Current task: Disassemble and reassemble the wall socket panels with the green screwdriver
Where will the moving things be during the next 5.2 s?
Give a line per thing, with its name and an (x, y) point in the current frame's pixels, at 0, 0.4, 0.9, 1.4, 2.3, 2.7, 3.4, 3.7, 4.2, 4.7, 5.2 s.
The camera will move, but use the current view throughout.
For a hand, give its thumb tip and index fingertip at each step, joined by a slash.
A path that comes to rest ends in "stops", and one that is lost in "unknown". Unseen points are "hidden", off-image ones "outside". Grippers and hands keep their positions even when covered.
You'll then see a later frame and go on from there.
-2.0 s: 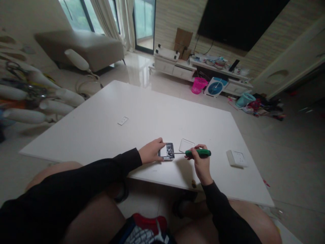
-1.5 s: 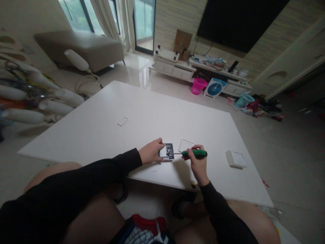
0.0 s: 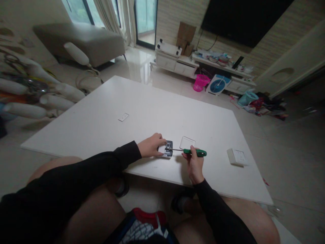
green screwdriver: (192, 152) (191, 152) (193, 153) (198, 151) (203, 142) (198, 142) (196, 143) (193, 142) stops
wall socket body with dark interior: (166, 149) (164, 148) (164, 148) (164, 148) (167, 151) (171, 156) stops
small white socket cover plate: (161, 148) hidden hidden hidden (121, 116) stops
left hand: (163, 154)/(166, 146) (158, 131)/(159, 128) (136, 120)/(135, 119) (131, 119)/(131, 116) (164, 162)/(168, 146) (168, 167)/(172, 148) stops
right hand: (190, 145)/(192, 149) (190, 146)/(192, 149) (192, 145)/(193, 150) (198, 144)/(198, 148) (200, 141)/(209, 141) (195, 142)/(199, 137) (190, 144)/(196, 138) (186, 145)/(195, 133) (188, 145)/(196, 132) (190, 145)/(196, 133) (193, 144)/(197, 134)

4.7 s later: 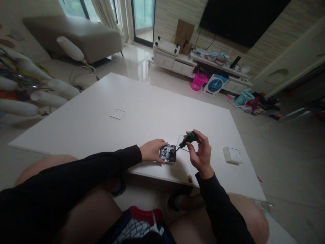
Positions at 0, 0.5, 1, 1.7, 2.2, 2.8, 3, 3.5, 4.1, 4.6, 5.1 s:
right hand: (187, 143)/(192, 131) (189, 142)/(193, 132) (188, 143)/(193, 134) (191, 142)/(195, 133) (190, 143)/(194, 134) (191, 143)/(195, 133) (189, 143)/(195, 134) (191, 143)/(196, 132) (190, 138)/(193, 137) (184, 135)/(190, 137) (187, 139)/(188, 135)

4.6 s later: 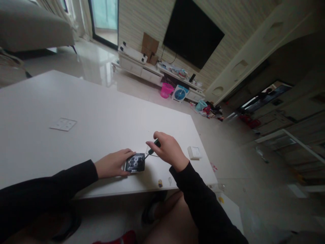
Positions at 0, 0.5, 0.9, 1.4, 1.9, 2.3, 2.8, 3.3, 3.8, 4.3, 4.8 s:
green screwdriver: (154, 146) (155, 149) (151, 150) (149, 152) (150, 150) (148, 151) (157, 136) (147, 157) (140, 165) (137, 164) (135, 165)
left hand: (128, 173)/(137, 156) (128, 173)/(137, 156) (128, 172)/(138, 156) (128, 172)/(137, 156) (129, 174)/(138, 156) (130, 173)/(138, 155) (129, 175)/(138, 155) (128, 177)/(137, 156) stops
right hand: (148, 142)/(154, 143) (151, 145)/(153, 141) (149, 149)/(147, 144) (145, 147)/(146, 143) (147, 149)/(144, 145) (145, 152)/(143, 147) (155, 135)/(157, 129) (144, 161)/(146, 161) (142, 166)/(141, 164) (141, 165)/(140, 164) (137, 166)/(136, 164)

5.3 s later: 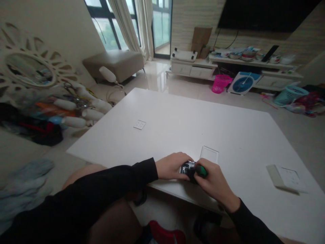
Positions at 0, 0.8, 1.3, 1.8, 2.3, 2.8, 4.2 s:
green screwdriver: (201, 171) (200, 170) (225, 158) (232, 157) (224, 154) (222, 159) (219, 162)
wall socket body with dark interior: (189, 170) (189, 172) (189, 172) (189, 171) (182, 162) (186, 169) (187, 168)
left hand: (189, 182)/(194, 165) (144, 122)/(142, 119) (171, 150)/(174, 143) (179, 169)/(181, 165) (172, 168)/(186, 153) (179, 181)/(186, 161) (182, 183)/(188, 161)
right hand: (197, 173)/(197, 175) (196, 170)/(195, 172) (217, 157)/(216, 152) (227, 150)/(228, 143) (224, 151)/(226, 141) (216, 159)/(225, 146) (208, 166)/(220, 154)

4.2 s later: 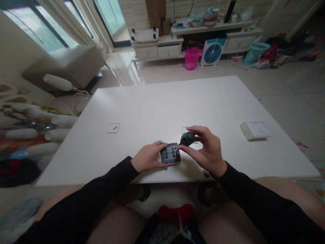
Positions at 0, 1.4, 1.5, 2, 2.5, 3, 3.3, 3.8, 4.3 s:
right hand: (179, 147)/(185, 131) (182, 147)/(178, 132) (182, 147)/(178, 134) (178, 145)/(180, 136) (176, 146)/(180, 142) (174, 147)/(178, 138) (176, 146)/(178, 133) (176, 145)/(182, 131) (176, 146)/(183, 130)

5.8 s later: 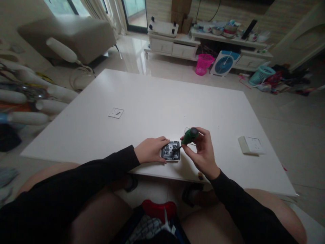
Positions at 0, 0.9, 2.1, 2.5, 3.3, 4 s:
green screwdriver: (189, 137) (192, 137) (197, 136) (201, 144) (197, 136) (205, 138)
right hand: (183, 146)/(192, 130) (183, 145)/(193, 129) (185, 141)/(194, 132) (185, 140)/(194, 133) (185, 141)/(194, 131) (192, 138)/(195, 131)

